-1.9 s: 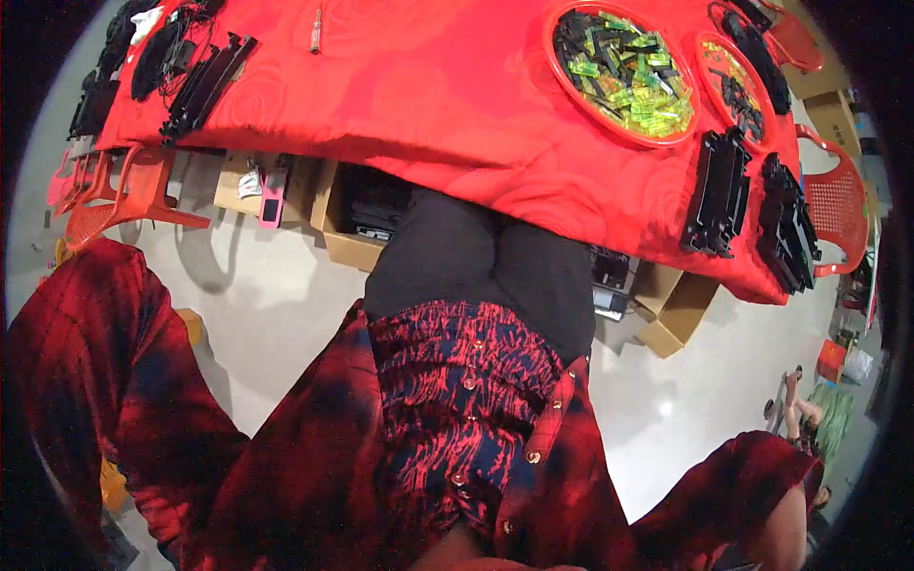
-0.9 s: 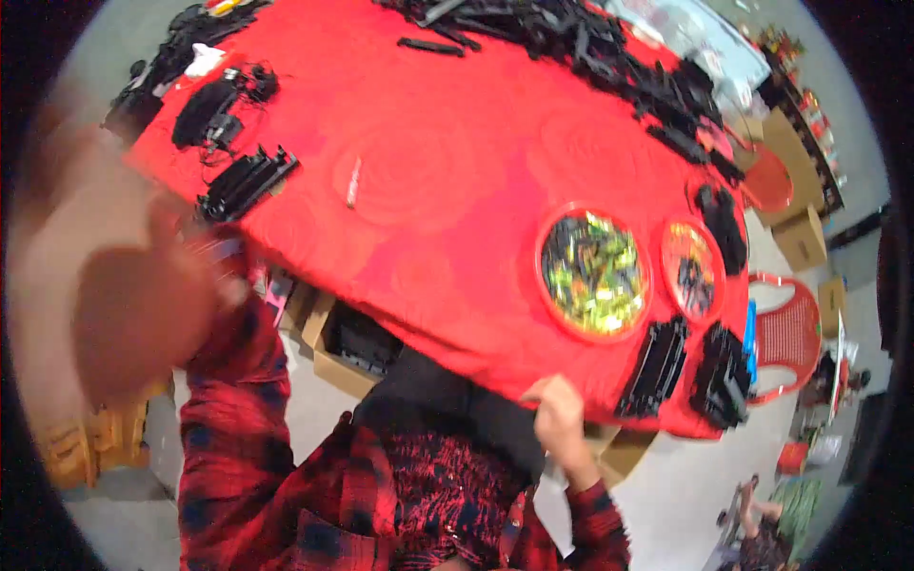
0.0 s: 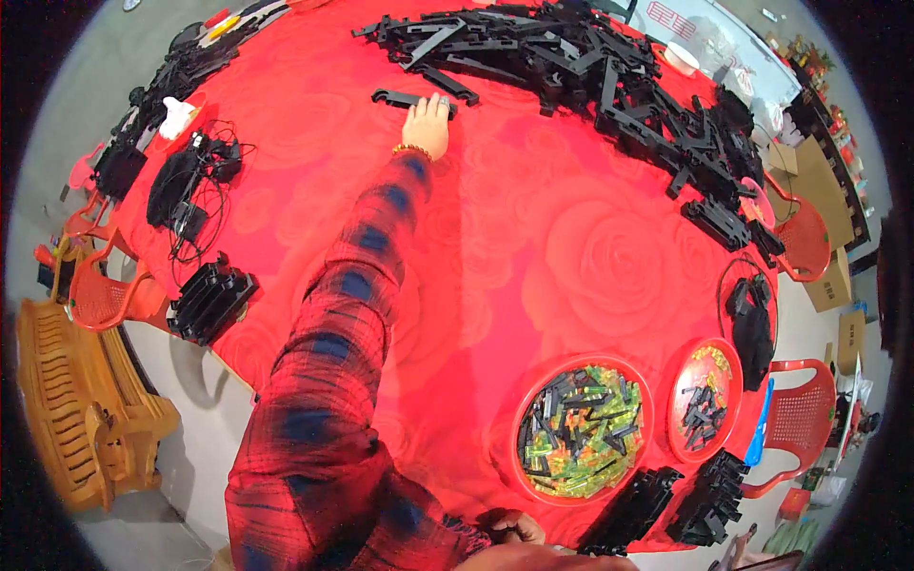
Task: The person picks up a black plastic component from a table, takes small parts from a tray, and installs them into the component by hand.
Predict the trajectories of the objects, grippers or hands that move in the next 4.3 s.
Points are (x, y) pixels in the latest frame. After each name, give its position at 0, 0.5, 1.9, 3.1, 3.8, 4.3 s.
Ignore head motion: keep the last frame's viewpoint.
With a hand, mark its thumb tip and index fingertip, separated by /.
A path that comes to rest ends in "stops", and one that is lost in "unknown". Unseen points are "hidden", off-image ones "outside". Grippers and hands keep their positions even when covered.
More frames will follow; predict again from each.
long black plastic housing: (413, 101) (403, 99) (411, 423) (410, 517) (431, 486) (425, 499)
left hand: (440, 118)/(441, 98) (425, 114)/(432, 100) (371, 344)/(393, 331) (415, 485)/(455, 482) (434, 451)/(470, 440) (436, 467)/(469, 450)
right hand: (507, 533)/(496, 525) (500, 538)/(489, 531) (510, 535)/(505, 517) (552, 483)/(560, 469) (524, 455)/(528, 447) (465, 471)/(467, 463)

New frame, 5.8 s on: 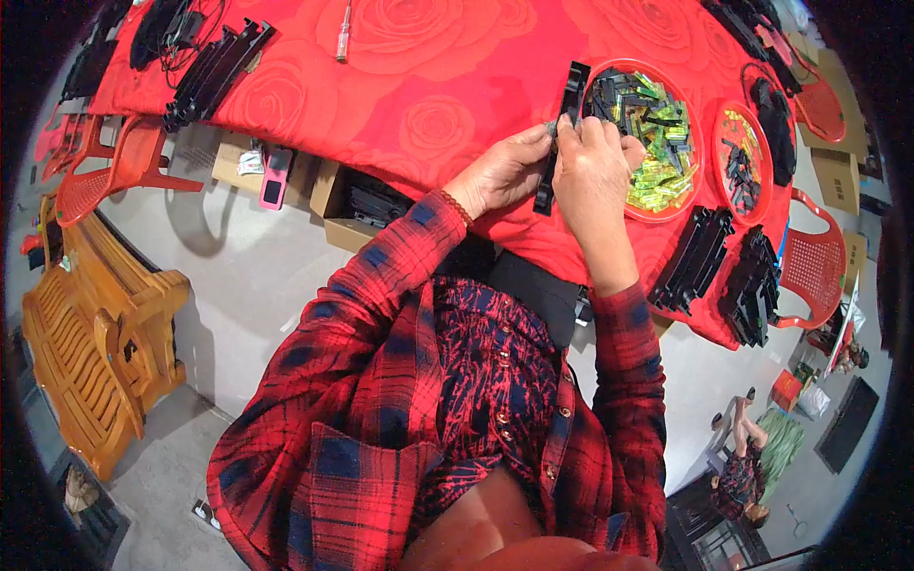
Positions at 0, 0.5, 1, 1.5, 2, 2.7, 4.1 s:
long black plastic housing: (561, 136) (565, 140) (562, 143) (559, 137) (559, 134) (552, 138) (544, 153)
left hand: (550, 134)/(573, 127) (550, 136)/(574, 131) (554, 139)/(577, 133) (545, 130)/(569, 124) (539, 127)/(567, 127) (532, 123)/(565, 125) (528, 140)/(556, 129)
right hand: (567, 141)/(567, 125) (576, 131)/(578, 124) (571, 145)/(570, 131) (574, 150)/(589, 122) (556, 134)/(568, 129) (546, 140)/(562, 137) (539, 157)/(542, 147)

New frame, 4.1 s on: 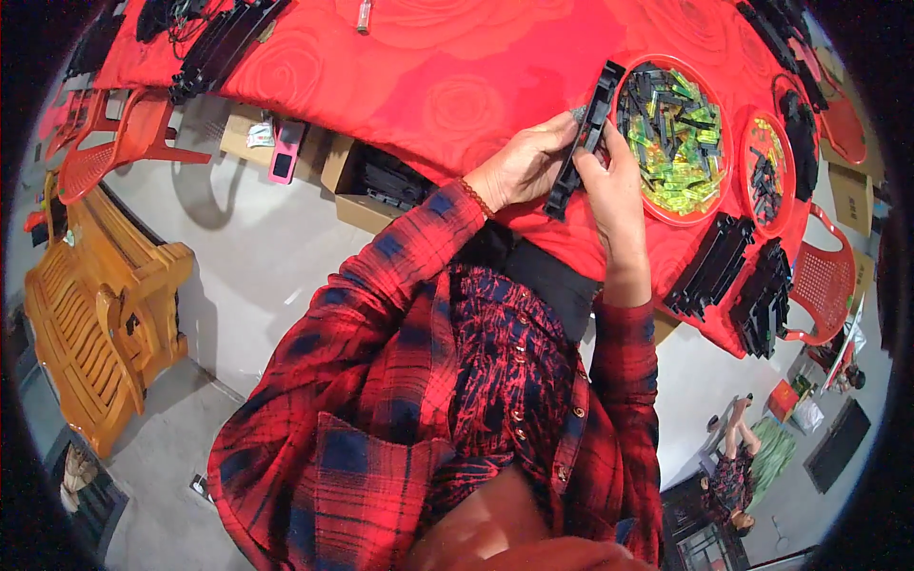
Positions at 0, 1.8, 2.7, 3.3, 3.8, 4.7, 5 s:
long black plastic housing: (586, 138) (581, 160) (570, 171) (569, 169) (561, 177) (546, 176) (547, 179)
left hand: (572, 123)/(599, 115) (571, 140)/(591, 143) (557, 148)/(585, 158) (551, 171)/(571, 157) (544, 194)/(555, 173) (533, 155)/(559, 170) (534, 157)/(557, 176)
right hand: (581, 142)/(583, 132) (578, 165)/(583, 151) (595, 186)/(594, 154) (557, 179)/(563, 169) (552, 190)/(555, 175) (648, 135)/(654, 122) (654, 134)/(660, 127)

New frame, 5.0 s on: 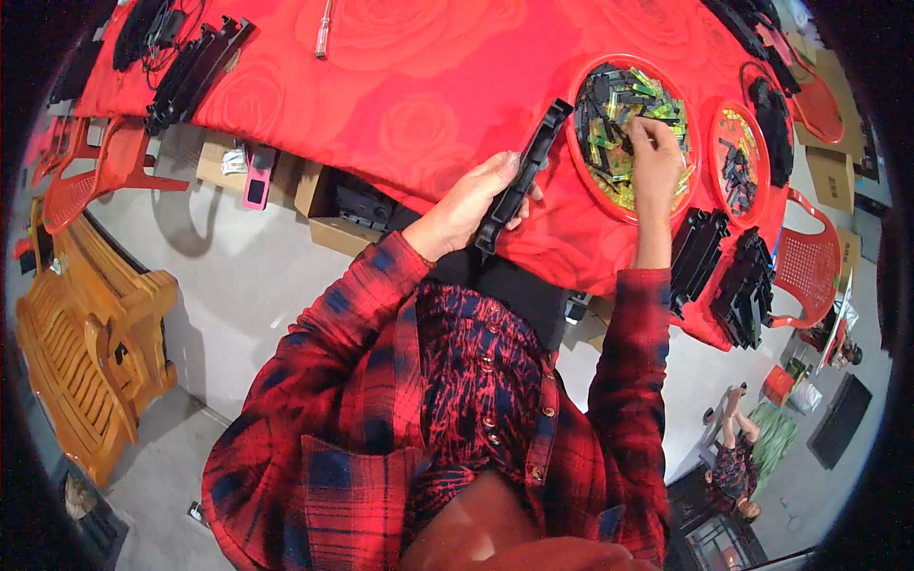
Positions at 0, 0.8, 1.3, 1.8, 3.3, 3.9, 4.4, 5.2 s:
long black plastic housing: (524, 174) (523, 175) (522, 177) (521, 179) (516, 184) (518, 189) (521, 193) (497, 235)
small flat black strip: (630, 137) (597, 162) (580, 176) (548, 190) (522, 176) (511, 204) (516, 203) (497, 242)
left hand: (509, 152)/(534, 171) (508, 158)/(537, 166) (508, 157)/(537, 167) (539, 202)/(532, 184) (504, 162)/(537, 183) (509, 165)/(530, 186) (513, 176)/(531, 191) (483, 260)/(495, 238)
right hand: (628, 122)/(634, 115) (617, 146)/(608, 137) (606, 163)/(590, 154) (568, 170)/(561, 170) (544, 155)/(547, 157) (529, 162)/(536, 168) (538, 164)/(545, 168) (507, 211)/(514, 214)

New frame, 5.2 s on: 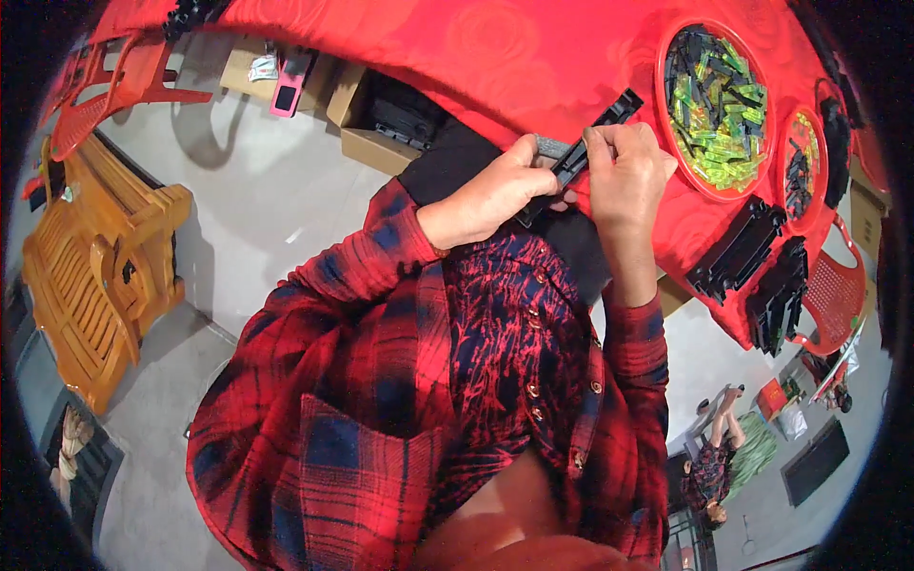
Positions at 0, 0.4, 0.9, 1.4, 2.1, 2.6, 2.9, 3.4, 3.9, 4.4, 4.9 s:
long black plastic housing: (574, 158) (565, 164) (567, 164) (570, 168) (572, 172) (572, 171) (573, 173) (573, 173) (573, 172) (580, 163) (573, 178)
left hand: (555, 182)/(569, 162) (547, 177)/(532, 160) (551, 175)/(535, 157) (554, 181)/(544, 161) (557, 194)/(567, 180) (564, 186)/(560, 179) (563, 185)/(561, 179) (565, 184)/(571, 187) (567, 180)/(561, 177) (564, 179)/(558, 175) (557, 183)/(547, 173)
right hand: (590, 134)/(596, 139) (583, 144)/(590, 148) (584, 143)/(590, 150) (592, 149)/(595, 152) (595, 152)/(602, 153) (593, 148)/(603, 153) (593, 148)/(602, 153) (591, 149)/(603, 154) (593, 156)/(599, 158) (613, 176)/(647, 157) (599, 197)/(627, 143)

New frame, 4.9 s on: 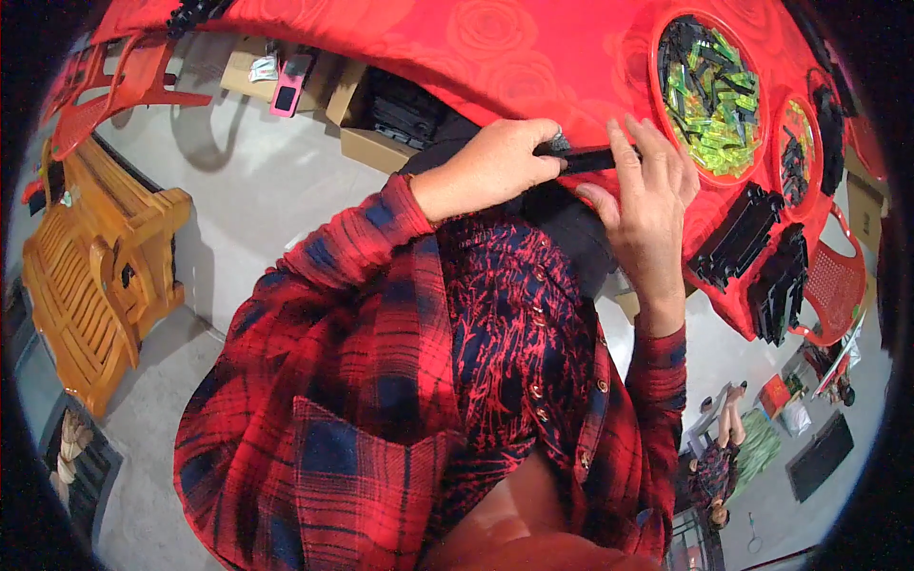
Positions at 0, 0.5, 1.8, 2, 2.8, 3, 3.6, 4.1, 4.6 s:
long black plastic housing: (574, 161) (568, 192) (569, 186) (564, 191) (547, 233) (542, 239) (535, 239) (527, 238) (532, 215)
left hand: (558, 168)/(548, 159) (553, 198)/(555, 183) (566, 191)/(550, 181) (561, 196)/(547, 188) (540, 238)/(528, 232) (534, 244)/(524, 239) (526, 242)/(520, 234) (519, 239)/(513, 235) (522, 217)/(516, 207)
right hand: (601, 178)/(626, 122) (589, 210)/(593, 174) (588, 191)/(591, 187) (579, 199)/(583, 195) (600, 219)/(608, 197) (593, 227)/(594, 210) (581, 236)/(586, 220) (571, 236)/(576, 221) (553, 230)/(562, 223)

